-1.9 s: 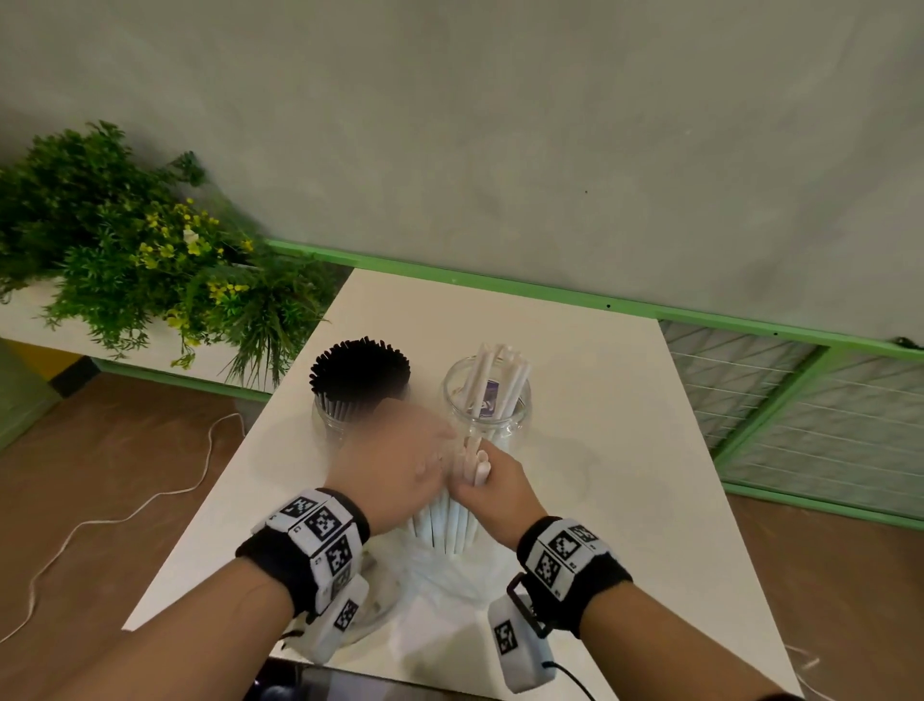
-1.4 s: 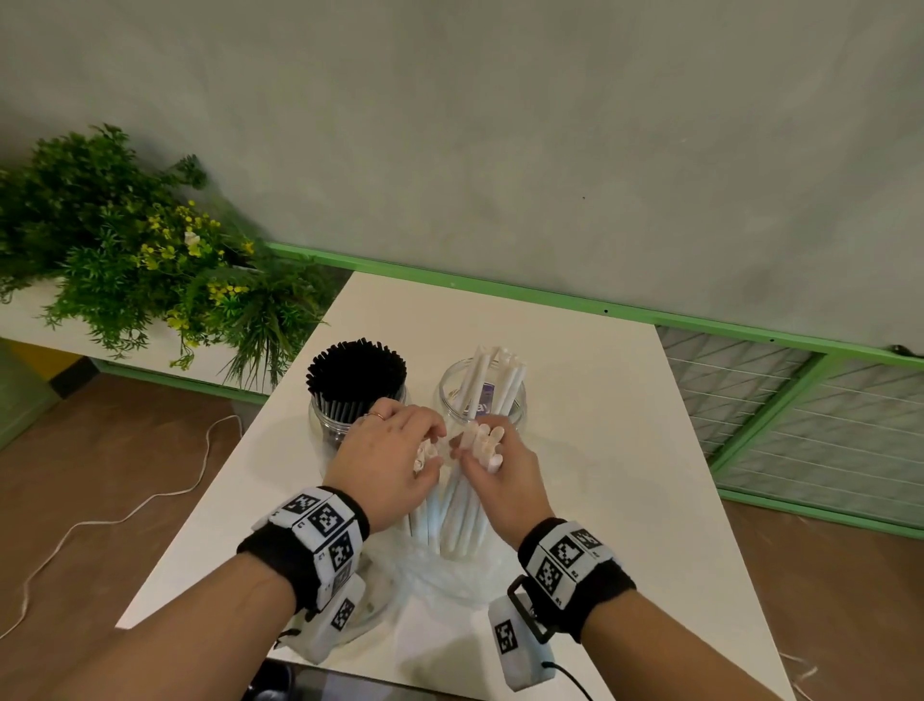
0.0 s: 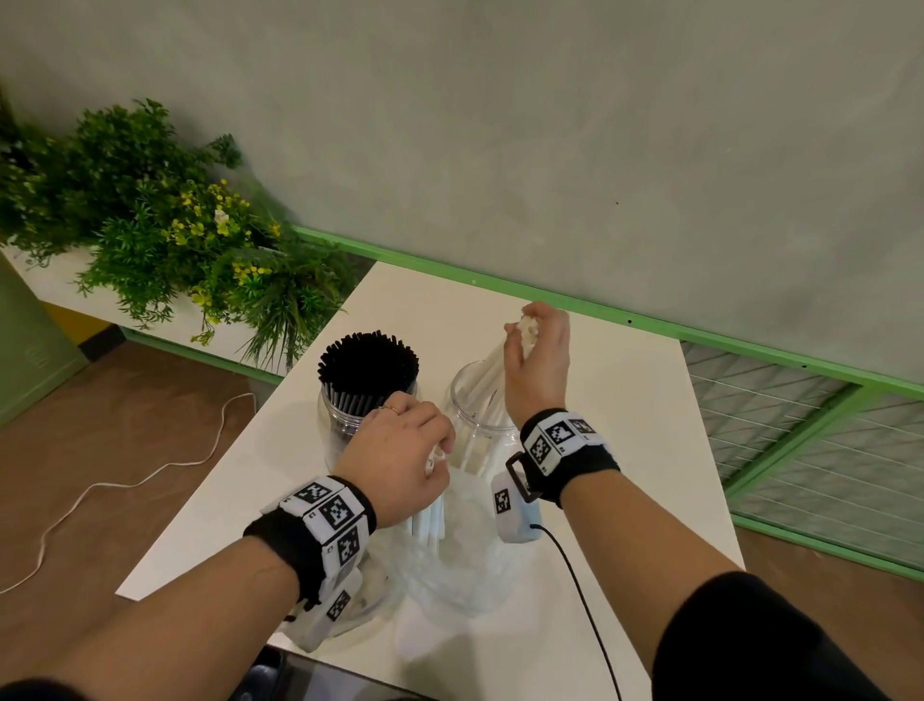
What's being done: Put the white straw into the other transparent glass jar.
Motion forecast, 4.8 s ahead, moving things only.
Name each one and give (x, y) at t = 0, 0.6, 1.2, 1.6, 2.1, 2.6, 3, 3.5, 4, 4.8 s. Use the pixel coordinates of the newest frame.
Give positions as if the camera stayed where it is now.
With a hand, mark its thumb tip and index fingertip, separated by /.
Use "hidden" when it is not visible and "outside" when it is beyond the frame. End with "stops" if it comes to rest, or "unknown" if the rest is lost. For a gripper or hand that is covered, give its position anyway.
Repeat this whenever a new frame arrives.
small bunch of white straws: (495, 376) (483, 407) hidden hidden hidden hidden hidden hidden hidden hidden
right hand: (518, 328)/(524, 309) (491, 377)/(493, 362) (510, 357)/(505, 344) (486, 410)/(486, 382) (483, 347)/(489, 323) (506, 383)/(534, 362) (507, 344)/(522, 345) (512, 366)/(515, 341) (469, 365)/(460, 358) (527, 357)/(524, 346)

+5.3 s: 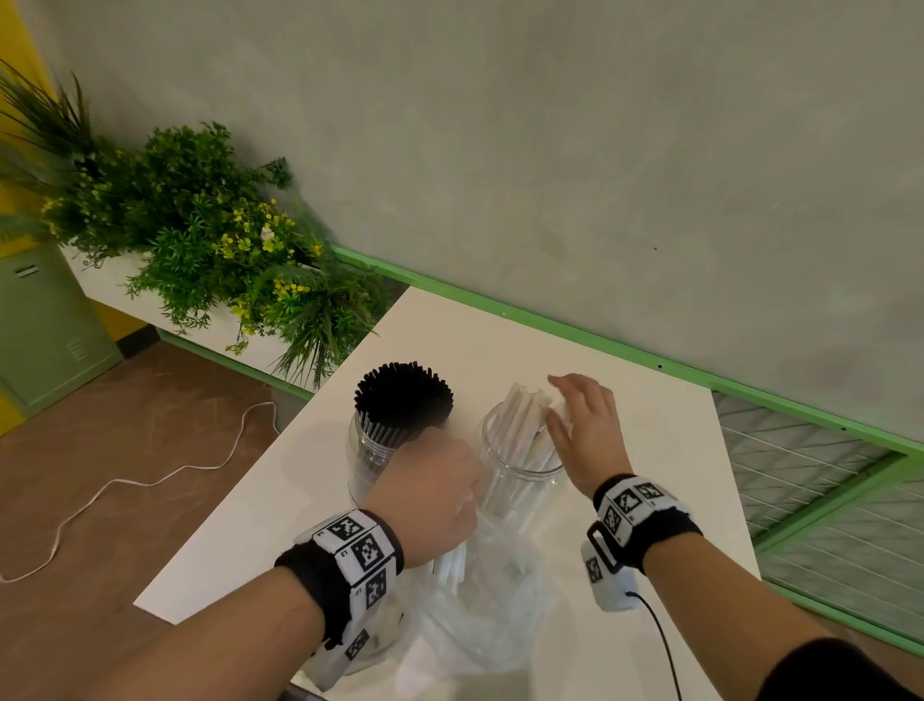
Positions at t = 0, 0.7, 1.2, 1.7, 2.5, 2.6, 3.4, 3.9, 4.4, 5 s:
large bundle of white straws: (453, 546) (454, 543) (452, 547) (448, 545) (434, 556) (434, 556) (434, 541) stops
small bunch of white straws: hidden hidden hidden hidden (468, 545) (470, 543) (605, 403) (558, 405) (540, 414) (532, 430)
left hand: (472, 507)/(474, 501) (472, 506)/(474, 501) (472, 506)/(474, 501) (459, 522)/(464, 466) (451, 512)/(456, 481) (453, 504)/(453, 484) (441, 494)/(440, 486) stops
right hand: (550, 408)/(552, 379) (541, 427)/(543, 402) (535, 390)/(531, 380) (475, 486)/(481, 442) (454, 527)/(458, 511) (457, 520)/(465, 518) (659, 365)/(697, 325) (588, 369)/(599, 328) (548, 360)/(545, 335) (553, 383)/(547, 354)

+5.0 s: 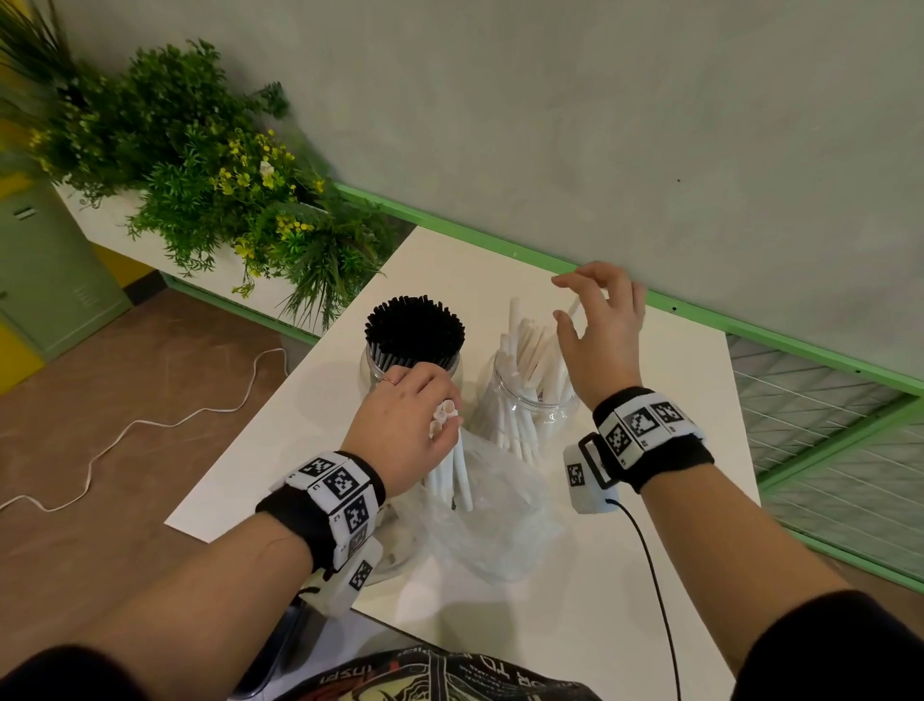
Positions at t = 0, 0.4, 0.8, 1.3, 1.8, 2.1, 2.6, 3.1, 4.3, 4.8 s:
right hand: (568, 313)/(563, 283) (507, 383)/(513, 347) (547, 363)/(538, 348) (583, 383)/(566, 372) (541, 434)/(531, 422) (535, 429)/(540, 404) (526, 379)/(518, 370) (578, 397)/(596, 360) (590, 389)/(590, 360) (555, 392)/(552, 356)

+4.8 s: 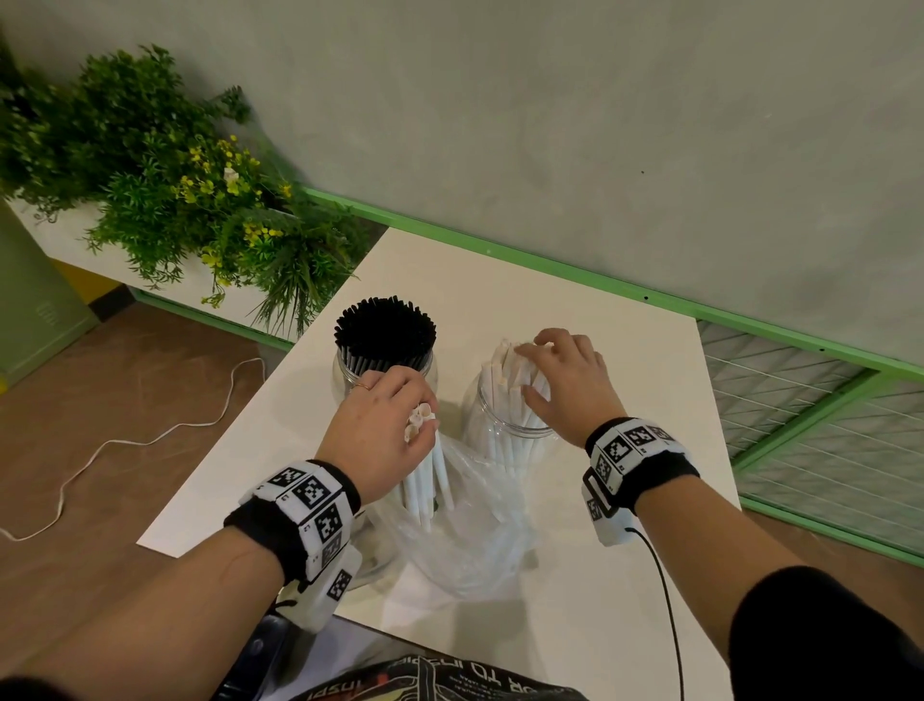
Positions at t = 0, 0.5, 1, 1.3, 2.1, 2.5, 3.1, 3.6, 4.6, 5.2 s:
left hand: (430, 421)/(430, 415) (433, 420)/(431, 416) (435, 420)/(433, 416) (434, 419)/(434, 416) (432, 420)/(432, 416) (432, 422)/(431, 417) (435, 421)/(435, 415) (434, 420)/(434, 414) (435, 422)/(434, 417) (443, 434)/(449, 386)
right hand: (528, 386)/(523, 350) (569, 340)/(563, 327) (559, 331)/(555, 325) (537, 327)/(543, 305) (541, 337)/(553, 344) (561, 351)/(543, 329) (484, 360)/(502, 335) (509, 346)/(521, 339) (507, 341)/(518, 321) (442, 463)/(443, 392)

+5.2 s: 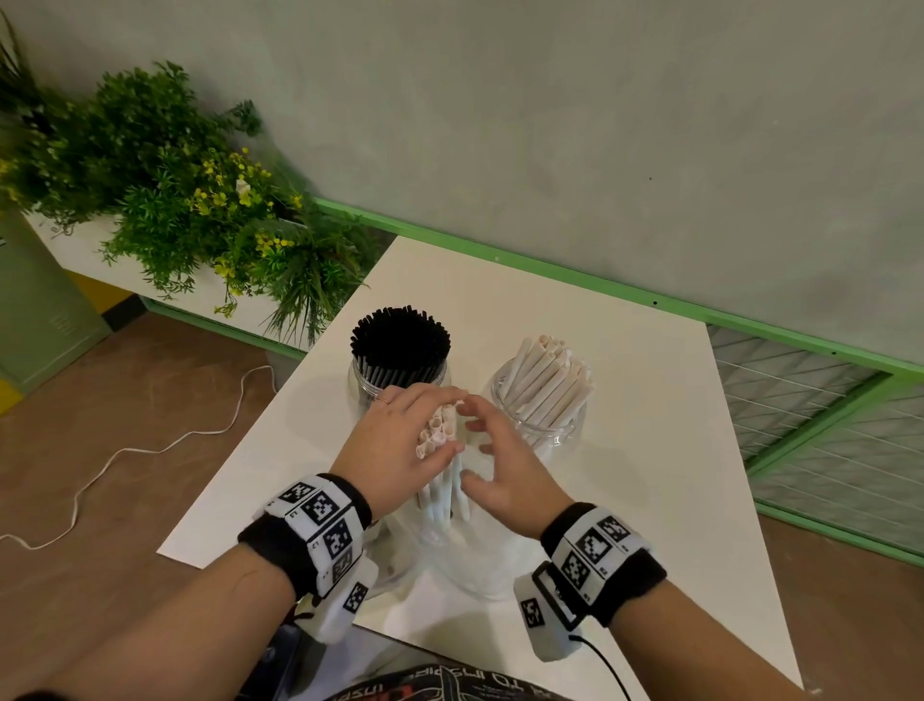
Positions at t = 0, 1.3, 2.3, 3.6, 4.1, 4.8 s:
small bunch of white straws: hidden (479, 470) (608, 314) (527, 390) hidden hidden
left hand: (461, 443)/(466, 395) (447, 445)/(447, 420) (445, 438)/(443, 418) (454, 442)/(453, 422) stops
right hand: (459, 471)/(459, 401) (469, 431)/(489, 373) (652, 268)/(718, 224) (532, 365)/(542, 335) (530, 365)/(540, 310) (522, 349)/(532, 336)

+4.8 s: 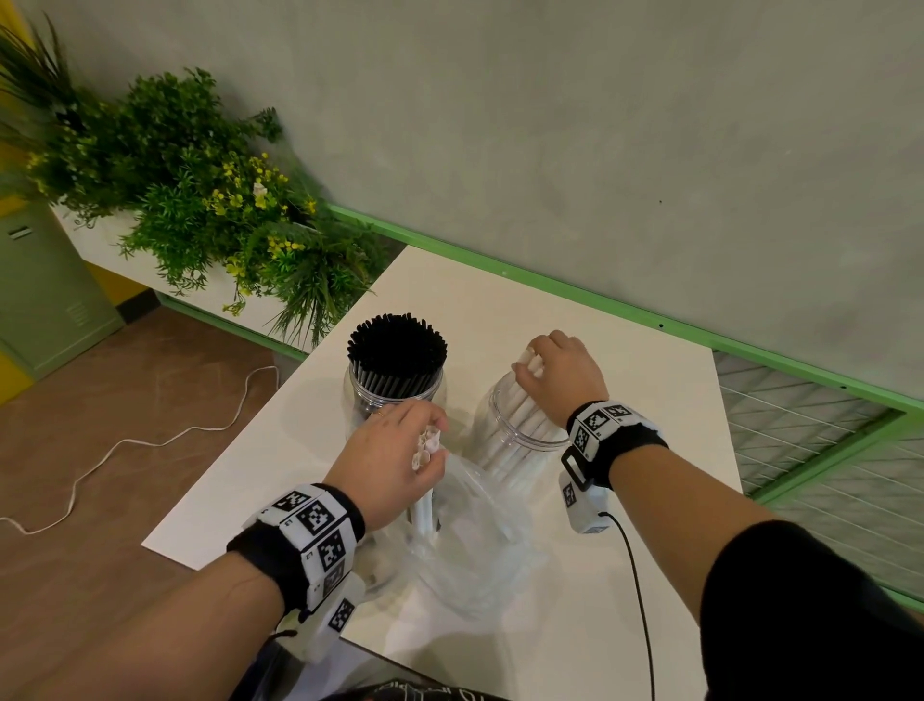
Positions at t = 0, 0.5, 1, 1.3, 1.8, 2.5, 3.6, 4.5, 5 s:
large bundle of white straws: (423, 491) (422, 489) (423, 485) (423, 486) (421, 484) (424, 485) (389, 476) (401, 482) (410, 484)
small bunch of white straws: hidden hidden hidden hidden hidden hidden (431, 474) (471, 487) (535, 411)
left hand: (442, 453)/(444, 432) (440, 449)/(442, 431) (440, 449)/(442, 431) (438, 448)/(440, 431) (437, 448)/(439, 430) (438, 448)/(440, 431) (412, 466)/(409, 430) (412, 456)/(414, 448) (419, 448)/(421, 442)
right hand: (518, 364)/(530, 351) (549, 337)/(534, 324) (529, 389)/(544, 358) (551, 352)/(554, 344) (542, 383)/(558, 341) (525, 354)/(532, 350) (406, 483)/(406, 457) (474, 444)/(482, 395) (575, 365)/(607, 325)

